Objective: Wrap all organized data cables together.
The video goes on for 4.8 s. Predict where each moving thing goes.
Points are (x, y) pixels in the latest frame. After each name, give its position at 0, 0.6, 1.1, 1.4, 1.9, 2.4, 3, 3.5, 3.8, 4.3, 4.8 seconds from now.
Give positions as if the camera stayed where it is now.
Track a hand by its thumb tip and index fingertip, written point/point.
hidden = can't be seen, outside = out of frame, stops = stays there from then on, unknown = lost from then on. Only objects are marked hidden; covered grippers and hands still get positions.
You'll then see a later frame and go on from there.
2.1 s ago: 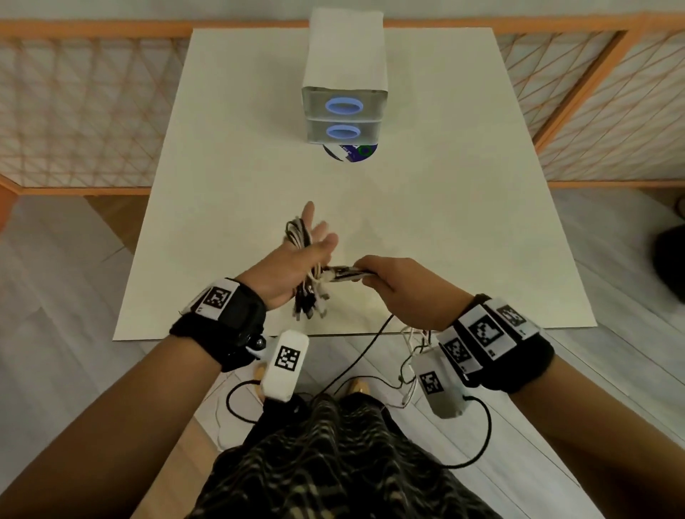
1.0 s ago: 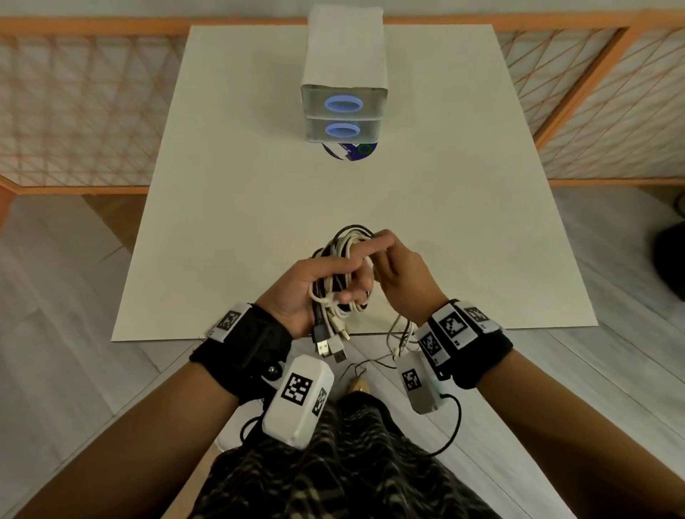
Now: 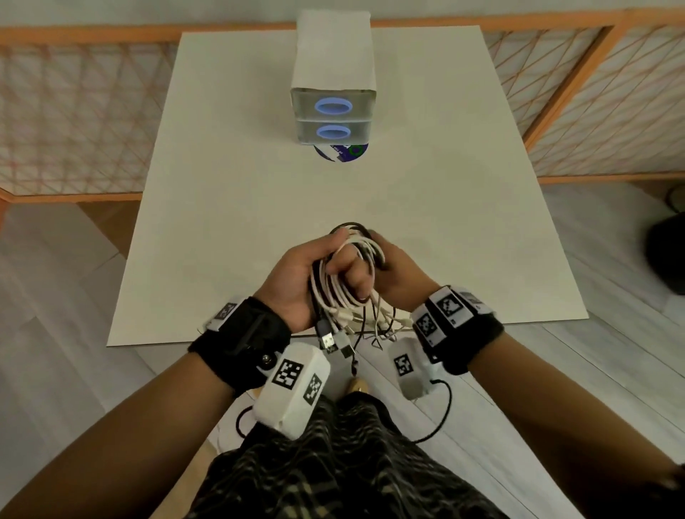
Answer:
bundle of black and white data cables: (345, 278) (302, 263) (331, 290) (332, 277) (325, 274) (305, 275) (321, 264) (326, 278) (318, 265) (294, 251) (329, 245)
left hand: (353, 234)/(331, 273) (321, 230)/(313, 200) (360, 286)/(362, 300) (349, 282)/(352, 276) (337, 260)/(330, 274) (307, 254)/(331, 251) (338, 234)/(341, 257) (347, 277)/(345, 292) (321, 258)/(345, 260) (303, 214)/(304, 192) (350, 269)/(365, 215)
right hand: (349, 266)/(344, 242) (343, 309)/(345, 310) (359, 271)/(347, 257) (365, 240)/(362, 223) (426, 175)/(423, 179) (383, 238)/(366, 199) (320, 287)/(336, 296) (359, 257)/(334, 232) (350, 233)/(334, 229) (334, 292)/(327, 267) (346, 294)/(341, 298)

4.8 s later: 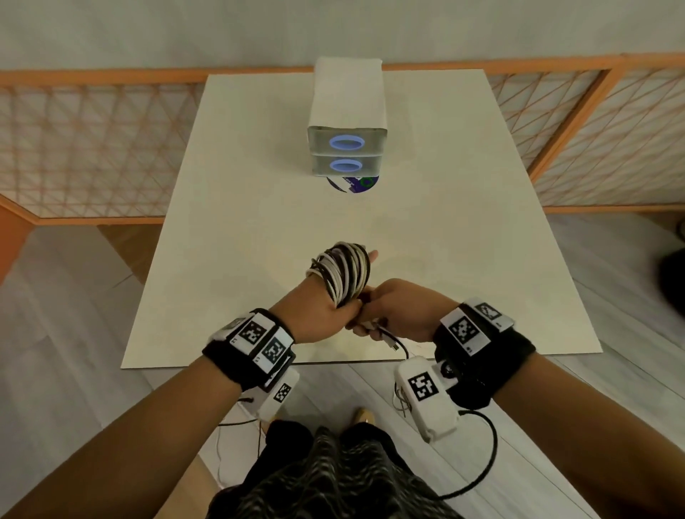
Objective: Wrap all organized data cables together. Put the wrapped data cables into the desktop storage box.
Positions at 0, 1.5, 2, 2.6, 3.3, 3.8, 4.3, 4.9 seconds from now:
bundle of black and white data cables: (342, 274) (344, 325) (334, 292) (342, 324) (318, 264) (342, 309) (346, 304) (278, 216)
left hand: (362, 297)/(378, 247) (346, 270)/(363, 319) (334, 266)/(324, 281) (338, 257)/(379, 300) (308, 229)/(300, 248) (367, 254)/(376, 282) (372, 323)/(388, 293) (277, 203)/(274, 200)
right hand: (358, 322)/(353, 326) (353, 292)/(346, 280) (375, 302)/(364, 298) (349, 304)/(333, 299) (375, 321)/(364, 312) (357, 299)/(360, 296) (347, 293)/(336, 275) (345, 188)/(341, 185)

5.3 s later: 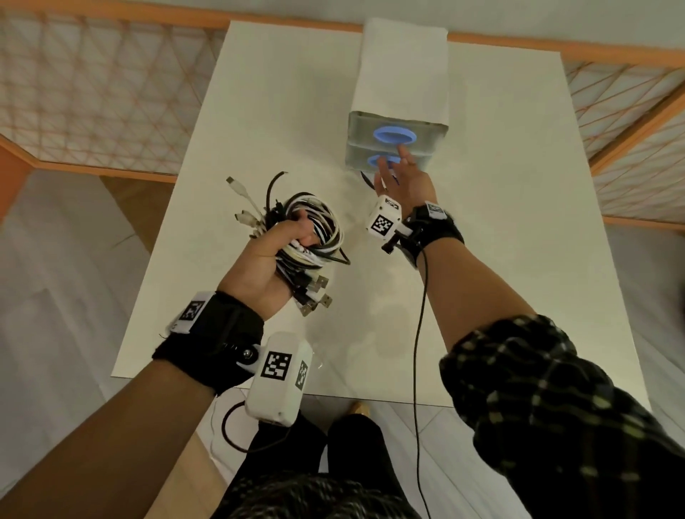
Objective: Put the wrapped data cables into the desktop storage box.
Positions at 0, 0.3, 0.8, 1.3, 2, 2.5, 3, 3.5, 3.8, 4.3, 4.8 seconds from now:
bundle of black and white data cables: (303, 235) (335, 230) (355, 247) (379, 352) (376, 279) (379, 284) (374, 250) (374, 263) (390, 257) (392, 263) (379, 264)
white desktop storage box: (399, 94) (399, 141) (409, 156) stops
clear drawer with blue handle: (386, 161) (384, 219) (408, 326) (408, 326) (408, 326) (408, 326) (375, 293) (376, 292) (376, 292) (376, 292) (381, 284)
left hand: (309, 222)/(306, 217) (353, 212)/(359, 209) (373, 225)/(369, 238) (374, 389)/(392, 386) (390, 290)/(393, 265) (365, 250)/(346, 223) (335, 324)/(321, 318) (363, 242)/(353, 221) (373, 265)/(375, 244) (374, 270)/(382, 245) (373, 209)/(383, 174)
right hand: (392, 161)/(391, 151) (387, 223)/(383, 207) (382, 376)/(368, 365) (376, 368)/(359, 285) (390, 274)/(374, 235) (400, 274)/(407, 265) (402, 246)/(416, 236) (385, 265)/(386, 267) (377, 282)/(409, 250) (378, 301)/(386, 261) (372, 292)/(384, 254)

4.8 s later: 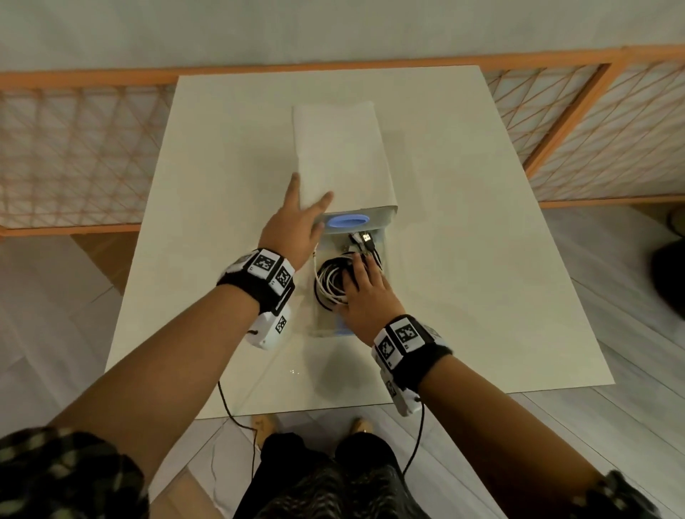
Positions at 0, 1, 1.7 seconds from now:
bundle of black and white data cables: (340, 276) (330, 243) hidden
clear drawer with blue handle: (345, 294) (337, 255) (348, 238)
left hand: (324, 226)/(329, 194) (309, 214)/(329, 193) (310, 213)/(328, 194)
right hand: (338, 303)/(345, 266) (333, 265)/(346, 231) (350, 267)/(347, 240)

